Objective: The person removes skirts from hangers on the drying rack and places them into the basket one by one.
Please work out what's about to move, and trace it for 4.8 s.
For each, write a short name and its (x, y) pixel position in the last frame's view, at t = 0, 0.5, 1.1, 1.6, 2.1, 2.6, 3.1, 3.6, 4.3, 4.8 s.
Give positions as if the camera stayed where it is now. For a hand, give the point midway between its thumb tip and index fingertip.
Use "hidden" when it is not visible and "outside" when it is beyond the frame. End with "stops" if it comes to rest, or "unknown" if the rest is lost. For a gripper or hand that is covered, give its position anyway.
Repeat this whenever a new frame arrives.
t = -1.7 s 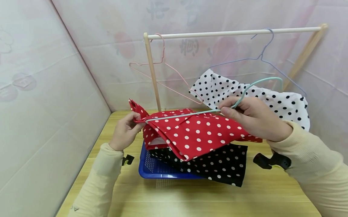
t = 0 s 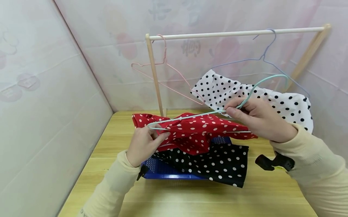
red polka-dot skirt: (191, 131) (190, 131) (188, 134) (187, 136) stops
mint green wire hanger: (225, 114) (228, 110) (232, 110) (232, 113) (225, 121) (222, 123) (219, 118) (214, 114) (210, 106) (210, 103)
left hand: (169, 134) (160, 129) (144, 127) (143, 137) (152, 131) (170, 137) (171, 133) (170, 127) (174, 127) (190, 139)
right hand: (231, 111) (235, 107) (240, 108) (240, 113) (233, 118) (233, 120) (229, 108) (228, 104) (193, 127) (189, 131)

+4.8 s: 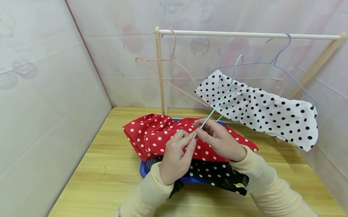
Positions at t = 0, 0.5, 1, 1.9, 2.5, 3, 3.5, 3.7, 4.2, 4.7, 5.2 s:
mint green wire hanger: (223, 102) (220, 98) (226, 99) (236, 88) (238, 79) (233, 72) (231, 71) (230, 71) (215, 73) (207, 77) (200, 75)
left hand: (200, 138) (204, 143) (214, 151) (174, 139) (129, 141) (136, 151) (156, 162) stops
right hand: (198, 130) (200, 132) (221, 141) (266, 122) (278, 104) (271, 92) (268, 91) (266, 90) (252, 88) (245, 91) (255, 91)

